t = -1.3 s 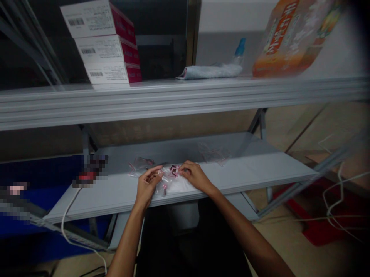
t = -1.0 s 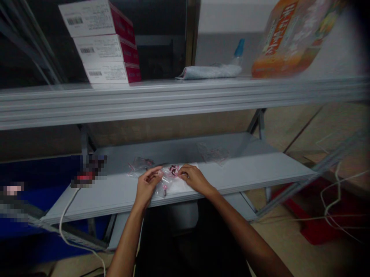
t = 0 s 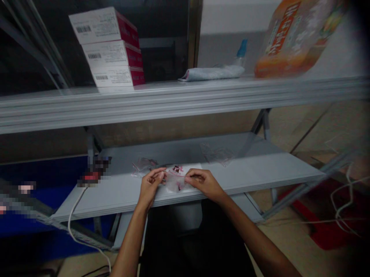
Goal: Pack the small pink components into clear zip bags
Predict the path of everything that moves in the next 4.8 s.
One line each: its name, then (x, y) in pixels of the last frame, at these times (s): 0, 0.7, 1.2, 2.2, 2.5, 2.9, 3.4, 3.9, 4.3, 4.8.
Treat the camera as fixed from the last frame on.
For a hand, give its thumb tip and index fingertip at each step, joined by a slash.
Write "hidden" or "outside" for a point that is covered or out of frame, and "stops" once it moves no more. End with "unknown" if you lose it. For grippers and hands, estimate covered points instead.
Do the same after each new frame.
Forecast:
clear zip bag: (175, 182) (181, 191) (180, 193) (180, 195) (179, 194) (148, 168) (140, 172) stops
clear zip bag: hidden hidden hidden hidden hidden (211, 152) (180, 174) (169, 182) (166, 182) (169, 186)
left hand: (164, 174)/(166, 169) (174, 181)/(173, 183) (177, 184)/(177, 186) (179, 185)/(178, 187) (175, 183)/(175, 184) (141, 168)/(137, 165) (157, 172)/(153, 165) (165, 177)/(164, 170) (165, 178)/(159, 174) (171, 182)/(168, 172)
right hand: (184, 178)/(184, 181) (187, 180)/(189, 185) (183, 184)/(183, 186) (182, 185)/(182, 188) (182, 183)/(182, 186) (212, 163)/(209, 152) (194, 172)/(190, 170) (184, 169)/(179, 169) (178, 171)/(177, 173) (171, 176)/(167, 172)

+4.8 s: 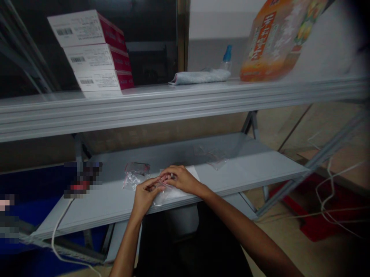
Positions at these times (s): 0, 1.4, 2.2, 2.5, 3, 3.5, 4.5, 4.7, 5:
clear zip bag: (162, 192) (161, 188) (163, 189) (159, 187) (160, 188) (163, 193) (167, 192) (168, 193) (170, 196)
left hand: (165, 187)/(162, 177) (159, 182)/(156, 173) (163, 185)/(160, 174) (157, 180)/(154, 172) (158, 180)/(156, 172) (168, 188)/(167, 178) (164, 184)/(159, 173) (163, 184)/(163, 182) (165, 186)/(164, 186)
right hand: (165, 182)/(160, 178) (161, 171)/(160, 171) (171, 171)/(166, 174) (178, 171)/(177, 171) (174, 174)/(172, 175) (169, 184)/(165, 183) (173, 186)/(172, 188) (173, 187)/(174, 189) (176, 183)/(177, 185)

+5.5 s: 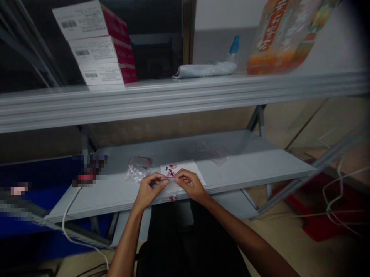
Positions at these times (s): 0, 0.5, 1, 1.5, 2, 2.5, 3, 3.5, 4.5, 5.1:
clear zip bag: (171, 189) (171, 191) (171, 191) (173, 188) (174, 187) (172, 189) (154, 174) (144, 168) hidden hidden
clear zip bag: hidden hidden hidden hidden hidden hidden hidden (214, 153) (156, 182) (159, 182)
left hand: (168, 181)/(167, 180) (170, 182)/(169, 181) (170, 181)/(169, 182) (166, 179)/(165, 180) (169, 180)/(167, 179) (168, 181)/(167, 178) (152, 172)/(150, 167) (143, 170)/(125, 165) (155, 173)/(157, 171) (159, 173)/(160, 173)
right hand: (175, 179)/(176, 182) (174, 181)/(174, 183) (172, 183)/(174, 185) (176, 177)/(178, 180) (177, 177)/(177, 180) (175, 180)/(174, 180) (184, 170)/(182, 171) (217, 157)/(216, 158) (172, 163)/(171, 163) (174, 161)/(174, 161)

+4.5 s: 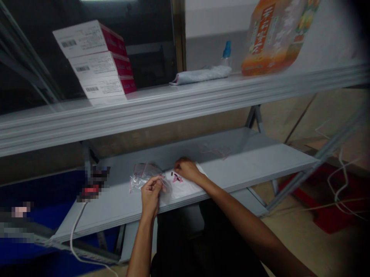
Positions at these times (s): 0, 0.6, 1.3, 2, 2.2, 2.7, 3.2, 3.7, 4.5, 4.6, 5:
clear zip bag: (164, 189) (167, 189) (169, 188) (173, 188) (170, 183) (171, 186) stops
left hand: (162, 180)/(163, 178) (166, 179)/(166, 179) (165, 178)/(165, 178) (171, 181)/(170, 179) (168, 180)/(164, 175) (168, 180)/(166, 173) (171, 181)/(169, 174) stops
right hand: (177, 168)/(176, 168) (179, 166)/(179, 166) (177, 183)/(176, 182) (180, 172)/(176, 173) (187, 166)/(181, 166) (184, 169)/(182, 171) (176, 179)/(172, 175) (182, 170)/(179, 171) (182, 172)/(179, 171) (185, 174)/(182, 173) (185, 176)/(182, 176)

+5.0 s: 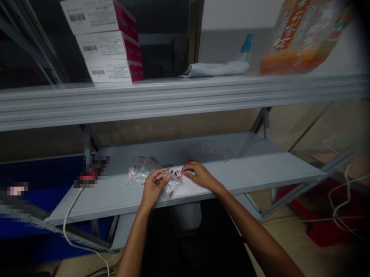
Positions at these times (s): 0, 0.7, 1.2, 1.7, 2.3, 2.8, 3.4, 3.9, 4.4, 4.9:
clear zip bag: (171, 185) (172, 184) (172, 184) (172, 183) (171, 187) (172, 186) (171, 185) (170, 185) (174, 187) (179, 191)
left hand: (171, 178)/(170, 170) (171, 178)/(170, 171) (171, 178)/(170, 171) (172, 178)/(171, 171) (171, 177)/(170, 171) (172, 178)/(171, 172) (171, 178)/(170, 171) (166, 174)/(166, 170) (170, 179)/(169, 179) (173, 182)/(173, 183)
right hand: (185, 174)/(181, 173) (180, 172)/(177, 169) (182, 172)/(178, 169) (179, 173)/(176, 167) (180, 172)/(178, 172) (174, 178)/(173, 178) (177, 165)/(173, 165) (179, 166)/(178, 169) (182, 184)/(183, 188) (185, 183)/(186, 187)

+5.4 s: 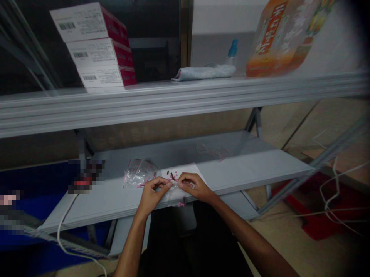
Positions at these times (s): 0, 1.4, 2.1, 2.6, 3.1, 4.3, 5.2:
clear zip bag: (176, 194) (177, 195) (176, 196) (141, 174) (140, 176) hidden hidden
clear zip bag: hidden hidden hidden (199, 152) (186, 158) (149, 183) (151, 186)
left hand: (172, 186)/(171, 186) (173, 187)/(173, 186) (175, 188)/(175, 188) (135, 174)/(132, 169) (129, 179)/(125, 170) (150, 181)/(148, 170) (150, 181)/(146, 172)
right hand: (179, 186)/(180, 188) (179, 187)/(179, 189) (178, 188)/(180, 191) (190, 153)/(188, 151) (188, 158)/(183, 155) (167, 174)/(167, 176) (158, 175)/(153, 177)

